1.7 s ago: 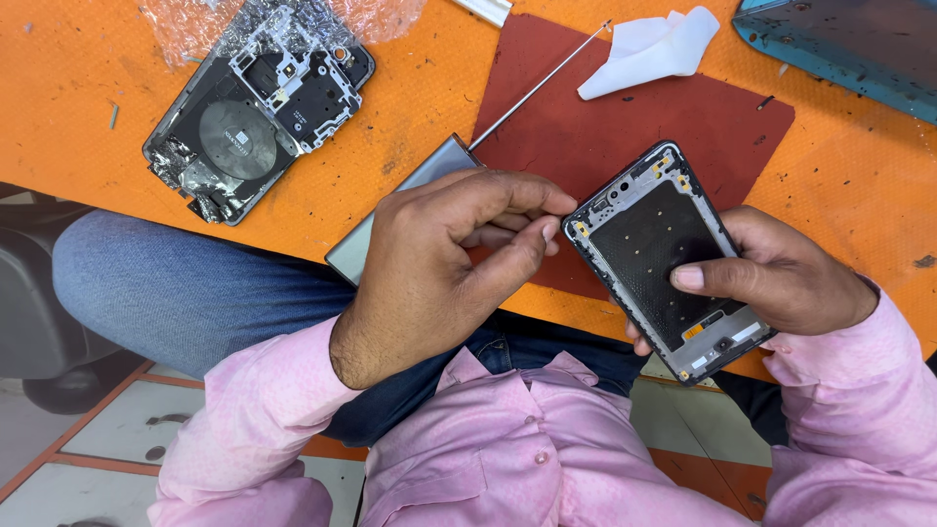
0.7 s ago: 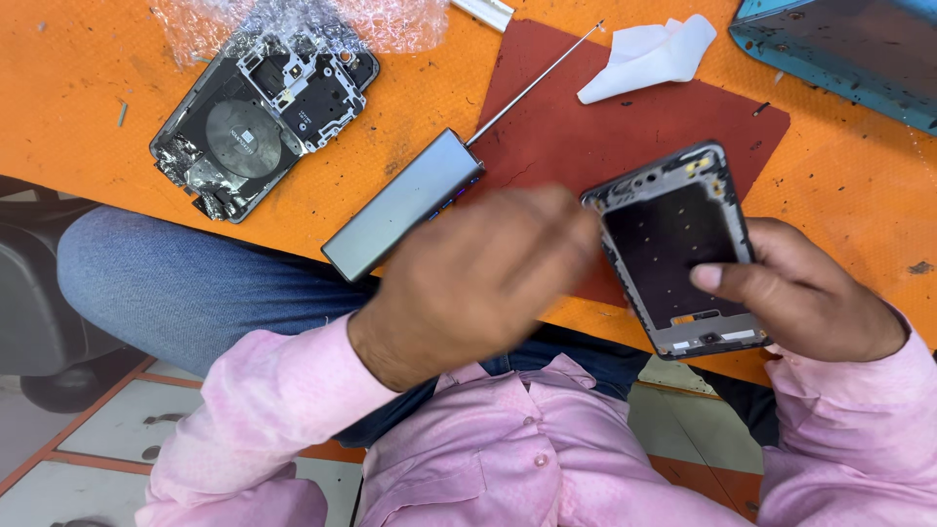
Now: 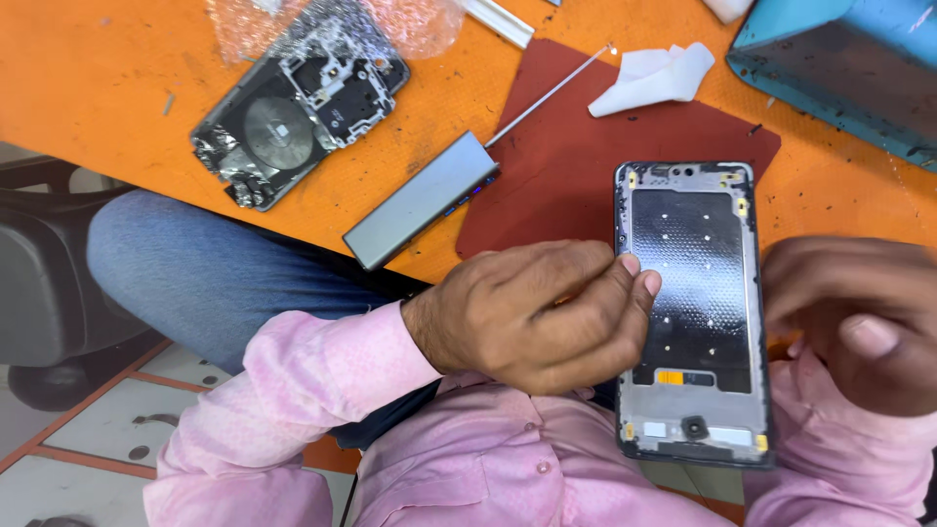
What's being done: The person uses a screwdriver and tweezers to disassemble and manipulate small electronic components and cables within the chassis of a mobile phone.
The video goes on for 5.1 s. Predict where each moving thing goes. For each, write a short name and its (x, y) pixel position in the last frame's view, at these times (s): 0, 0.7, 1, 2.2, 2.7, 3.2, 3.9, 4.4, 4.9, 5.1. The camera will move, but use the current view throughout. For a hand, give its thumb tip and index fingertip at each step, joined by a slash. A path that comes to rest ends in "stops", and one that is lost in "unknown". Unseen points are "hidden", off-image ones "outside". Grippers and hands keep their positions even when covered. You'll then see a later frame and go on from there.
phone chassis frame: (691, 312) (674, 317) (662, 308) hidden (804, 367) (672, 308) (645, 289) stops
metal tweezers: hidden hidden hidden hidden hidden (233, 350) (507, 281) (517, 285) (525, 285) (526, 276)
left hand: (629, 273)/(630, 289) (600, 306)/(632, 284) (581, 300)/(614, 282) unknown
right hand: (834, 324)/(769, 289) (686, 329)/(655, 280) (667, 316)/(639, 273) unknown

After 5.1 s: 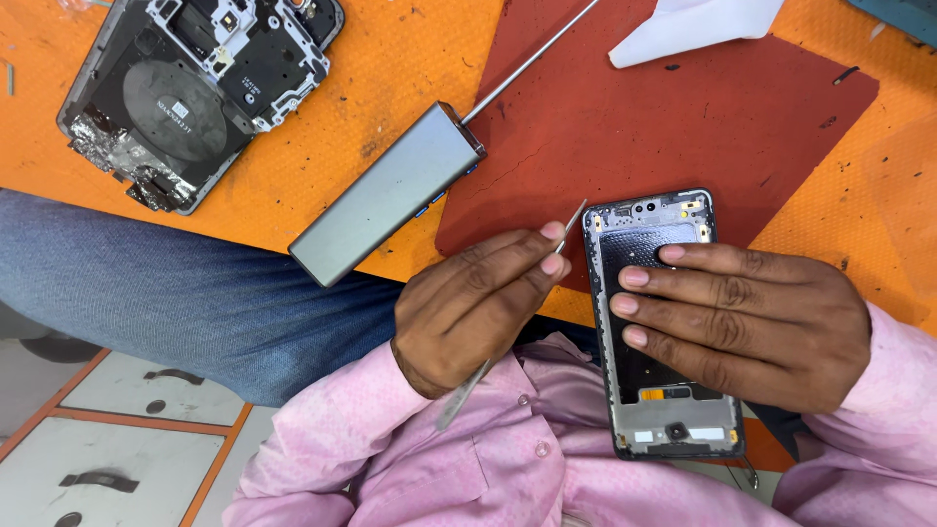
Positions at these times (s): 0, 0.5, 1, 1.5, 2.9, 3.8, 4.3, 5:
phone chassis frame: (663, 325) (642, 321) (638, 320) (640, 321) (648, 316) stops
left hand: (557, 274)/(553, 258) (568, 278)/(557, 263) (550, 262)/(533, 263) (562, 271)/(543, 260) (558, 265)/(556, 245) (555, 278)/(560, 258) stops
right hand: (664, 348)/(629, 324) (636, 345)/(612, 315) (634, 342)/(609, 316) (634, 346)/(607, 317) (647, 345)/(619, 316) stops

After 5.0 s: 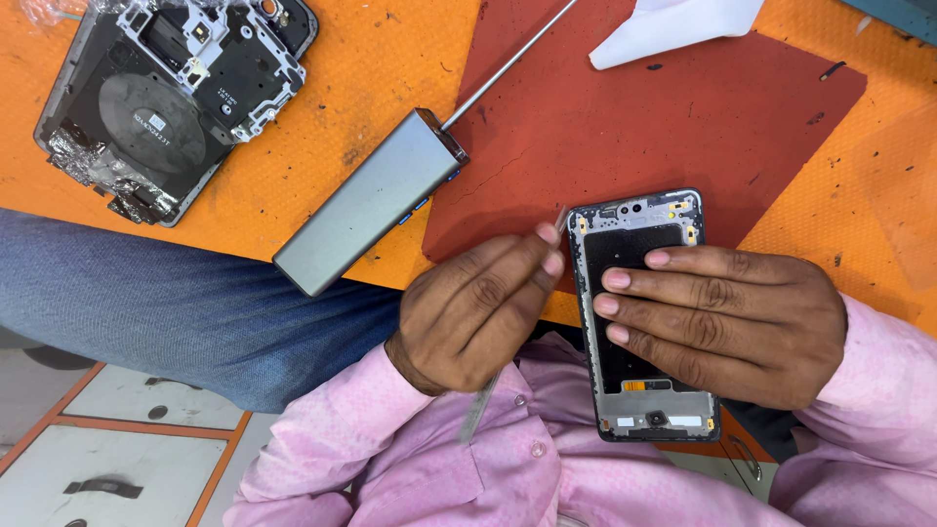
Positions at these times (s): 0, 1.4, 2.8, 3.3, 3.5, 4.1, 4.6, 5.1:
phone chassis frame: (644, 316) (636, 314) (663, 276) (677, 301) (846, 309) (824, 359) (655, 268) (654, 264)
metal tweezers: (514, 325) (504, 280) (600, 148) (617, 145) (568, 204) (527, 223) (507, 262) (476, 365)
left hand: (540, 271)/(546, 250) (544, 246)/(529, 208) (408, 245)/(385, 232) (519, 248)/(533, 204) (506, 282)/(502, 290) (549, 249)/(544, 220) (534, 258)/(539, 232) (515, 327)/(514, 317)
right hand: (639, 340)/(612, 317) (651, 338)/(607, 309) (640, 295)/(601, 270) (661, 308)/(635, 282) (784, 286)/(833, 252) (756, 343)/(787, 303) (639, 286)/(610, 258) (638, 285)/(606, 253)

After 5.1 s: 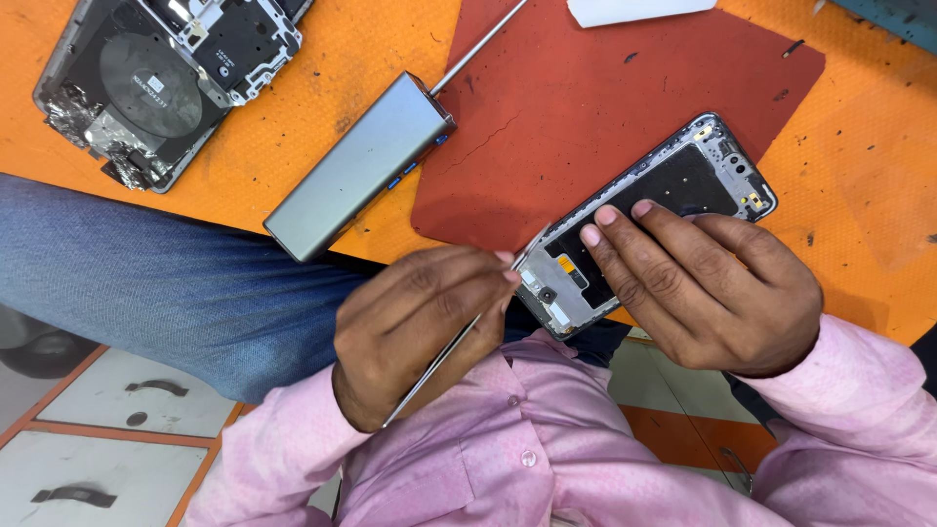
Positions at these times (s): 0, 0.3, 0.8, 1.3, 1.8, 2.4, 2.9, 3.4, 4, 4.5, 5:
phone chassis frame: (641, 225) (643, 223) (645, 224) (654, 226) (652, 223) (657, 219) (659, 219) (659, 219) (617, 258) (609, 251) (609, 253)
metal tweezers: (467, 328) (451, 345) (485, 320) (516, 299) (535, 297) (581, 218) (589, 211) (583, 211) (497, 268) (515, 265) (515, 259)
left hand: (505, 287)/(504, 271) (493, 310)/(480, 300) (524, 290)/(512, 276) (558, 267)/(553, 247) (594, 252)/(596, 228) (658, 176)/(657, 154) (668, 169)/(671, 142) (656, 159)/(660, 137) (551, 203)/(556, 174) (560, 212)/(562, 186) (563, 211)/(557, 191)
right hand: (627, 249)/(595, 216) (627, 240)/(599, 213) (630, 240)/(600, 214) (631, 244)/(602, 218) (632, 251)/(608, 225) (637, 259)/(611, 228) (635, 257)/(613, 225) (639, 257)/(610, 224) (606, 289)/(566, 267) stops

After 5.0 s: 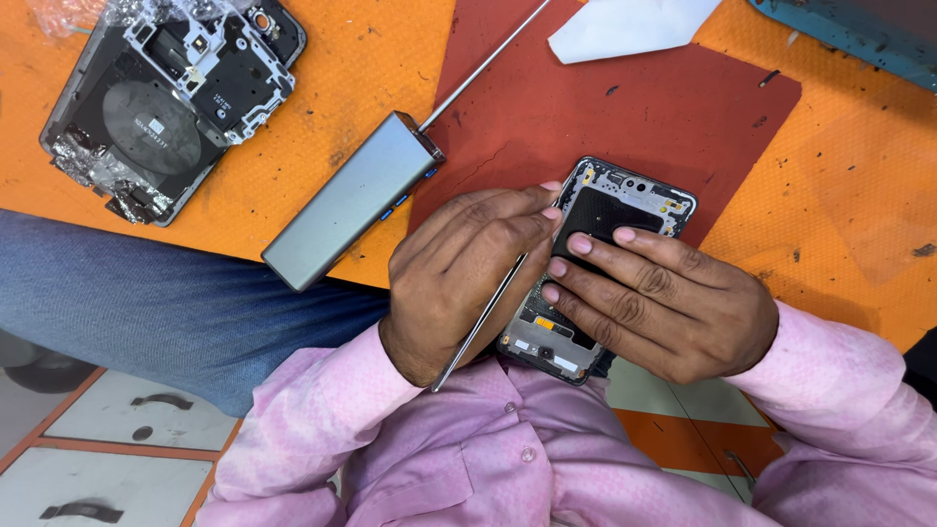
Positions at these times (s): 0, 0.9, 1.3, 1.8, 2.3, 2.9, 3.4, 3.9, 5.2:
metal tweezers: (507, 280) (489, 273) (497, 268) (497, 274) (486, 273) (492, 272) (491, 267) (482, 272) (500, 284)

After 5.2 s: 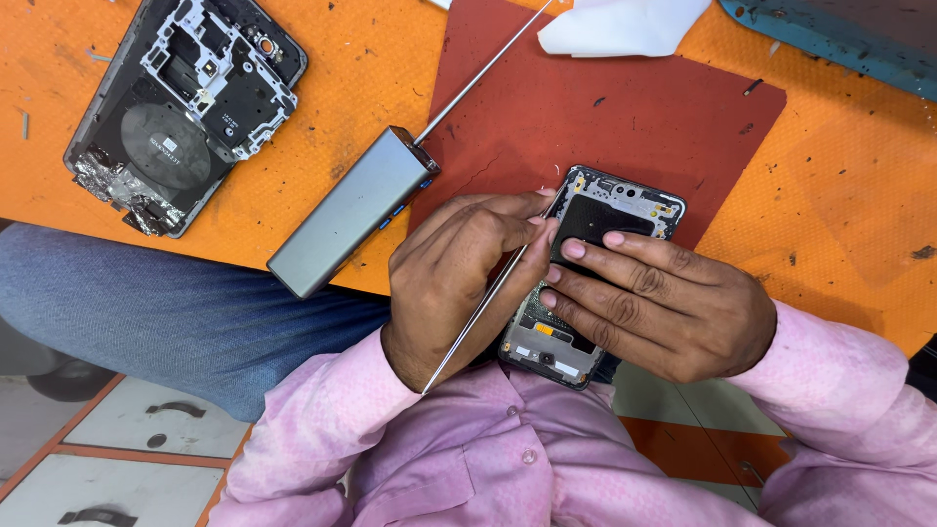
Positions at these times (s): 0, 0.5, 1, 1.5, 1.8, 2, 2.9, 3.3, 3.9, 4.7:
phone chassis frame: (590, 277) (589, 278) (591, 276) (591, 276) (590, 275) (591, 276) (629, 309) (609, 330) (601, 323) (602, 323)
metal tweezers: (496, 285) (495, 285) (503, 288) (508, 290) (523, 291) (515, 293) (465, 338) (427, 323) (467, 309) (466, 304)
left hand: (549, 232)/(532, 227) (548, 232)/(528, 232) (551, 237)/(535, 231) (551, 238)/(542, 225) (551, 247)/(560, 213) (549, 248)/(553, 219) (522, 275)/(511, 258) (498, 257)/(496, 239) (530, 255)/(511, 253) (529, 253)/(505, 250)
right hand: (586, 309)/(553, 290) (587, 308)/(553, 289) (587, 307)/(554, 288) (587, 307)/(552, 288) (588, 306)/(554, 288) (587, 306)/(554, 287) (621, 328)/(597, 329) (622, 361)/(589, 348) (624, 360)/(579, 341) (628, 360)/(582, 338)

